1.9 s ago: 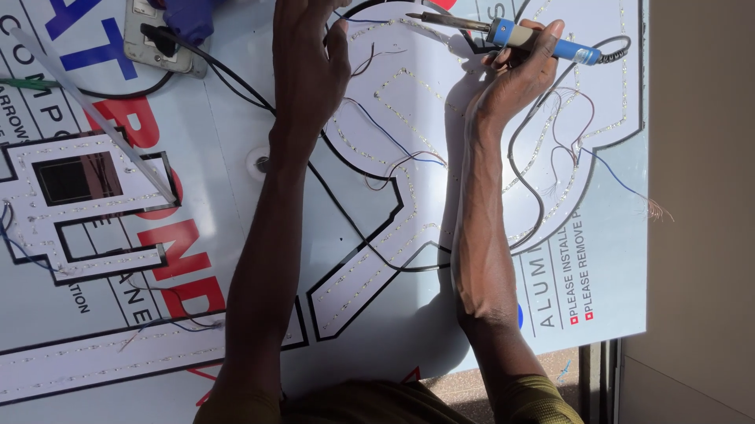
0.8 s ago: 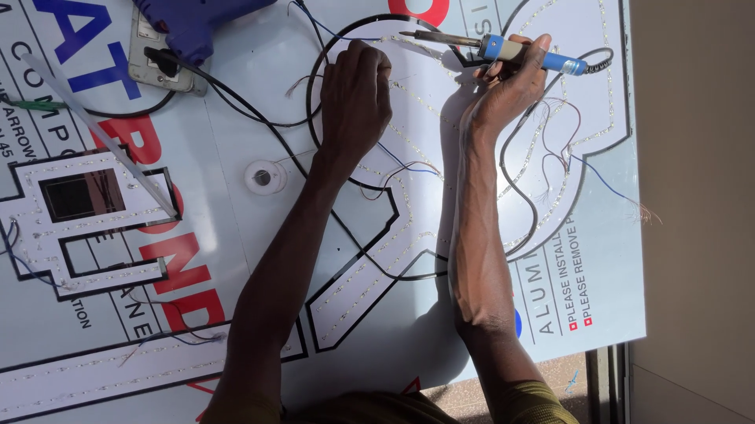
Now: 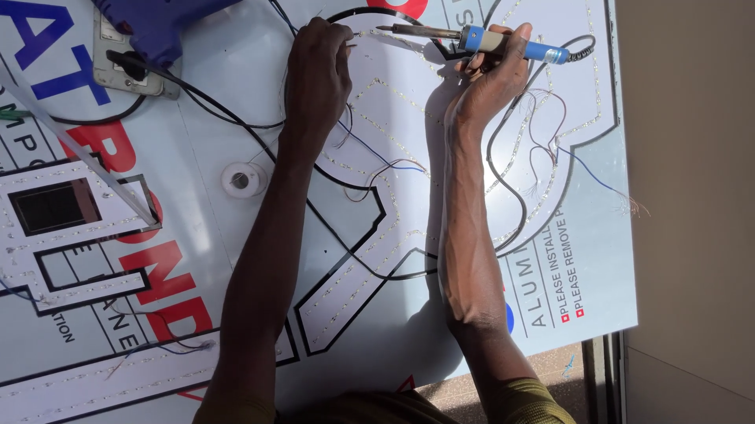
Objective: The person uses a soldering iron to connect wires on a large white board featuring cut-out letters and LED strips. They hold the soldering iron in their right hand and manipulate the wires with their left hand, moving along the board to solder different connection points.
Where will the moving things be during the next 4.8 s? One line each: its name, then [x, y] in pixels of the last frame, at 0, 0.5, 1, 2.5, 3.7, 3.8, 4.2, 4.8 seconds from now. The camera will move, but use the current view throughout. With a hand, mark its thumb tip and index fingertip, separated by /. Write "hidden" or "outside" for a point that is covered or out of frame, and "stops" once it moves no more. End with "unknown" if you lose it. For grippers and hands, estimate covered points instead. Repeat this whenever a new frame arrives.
blue soldering iron: [486, 41] [479, 38] [482, 38] [462, 36] [461, 36] [459, 36] [466, 36] [470, 36]
left hand: [340, 46]/[350, 38] [337, 53]/[343, 54] outside [338, 47]/[355, 41] [328, 62]/[351, 47] [328, 60]/[351, 46] [330, 60]/[352, 46] [335, 50]/[354, 43]
right hand: [532, 32]/[494, 36] [522, 29]/[482, 31] [526, 29]/[485, 32] [499, 23]/[463, 27] [500, 23]/[465, 27] [498, 22]/[463, 27] [507, 24]/[470, 32] [511, 23]/[473, 29]

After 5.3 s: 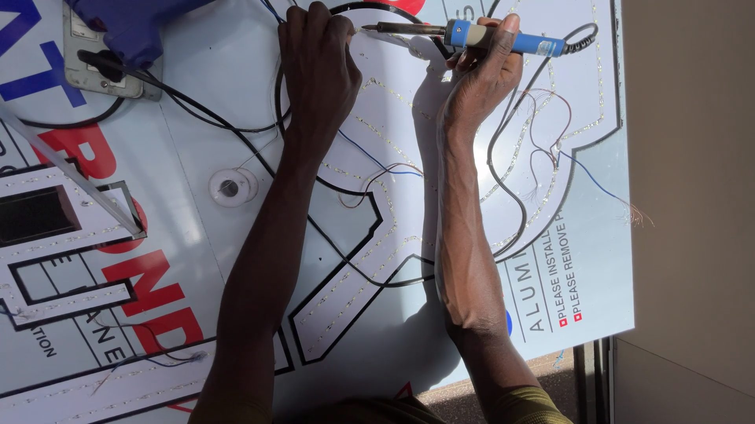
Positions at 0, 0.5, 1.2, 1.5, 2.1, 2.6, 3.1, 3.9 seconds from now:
blue soldering iron: [472, 35] [481, 43] [391, 310] [313, 358] outside outside outside outside
white spool of solder wire: [230, 187] [173, 279] outside outside outside outside outside outside
left hand: [327, 50]/[346, 40] [294, 144]/[273, 121] [97, 423]/[90, 394] outside outside outside outside outside
right hand: [518, 24]/[475, 28] [530, 34]/[481, 34] [434, 320]/[399, 290] [341, 372]/[323, 341] outside outside outside outside

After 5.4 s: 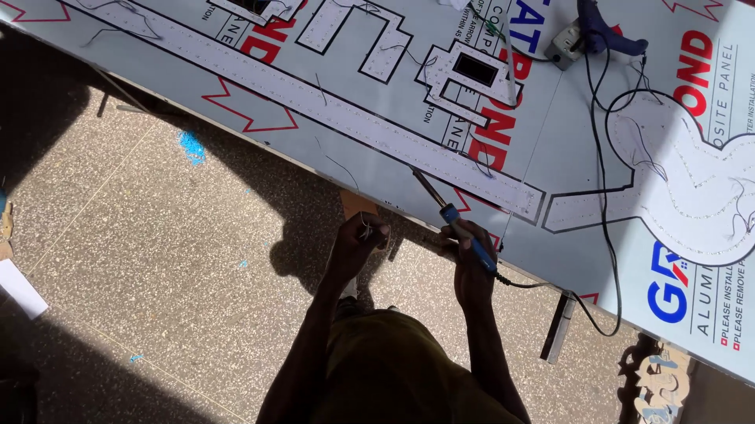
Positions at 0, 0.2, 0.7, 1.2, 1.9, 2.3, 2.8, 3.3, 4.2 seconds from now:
blue soldering iron: [457, 223] [424, 204] [360, 182] [387, 167] [526, 213] [570, 233] [722, 368] outside [539, 375]
white spool of solder wire: [366, 232] [349, 227] [327, 205] [341, 188] [409, 176] [431, 182] [430, 183] [497, 276] [491, 287]
left hand: [389, 228]/[386, 228] [372, 226]/[371, 221] [350, 203]/[350, 197] [361, 193]/[359, 176] [422, 184]/[425, 166] [441, 189]/[440, 172] [440, 190]/[439, 174] [509, 288]/[506, 272] [500, 301]/[500, 283]
right hand: [466, 237]/[461, 221] [436, 221]/[430, 202] [373, 197]/[369, 177] [389, 189]/[389, 169] [530, 243]/[535, 224] [583, 266]/[576, 239] outside/[743, 395] outside [523, 380]/[518, 358]

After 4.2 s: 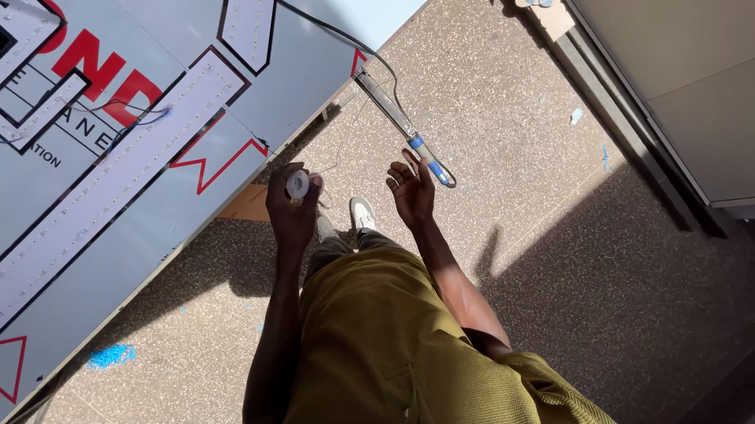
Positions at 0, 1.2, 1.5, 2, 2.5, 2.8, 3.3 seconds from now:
white spool of solder wire: [297, 184] [215, 158] [215, 158] hidden hidden hidden hidden
left hand: [320, 177]/[302, 166] [143, 294]/[130, 282] outside/[22, 403] outside outside outside outside
right hand: [423, 160]/[404, 152] [170, 259]/[166, 256] outside outside outside outside outside

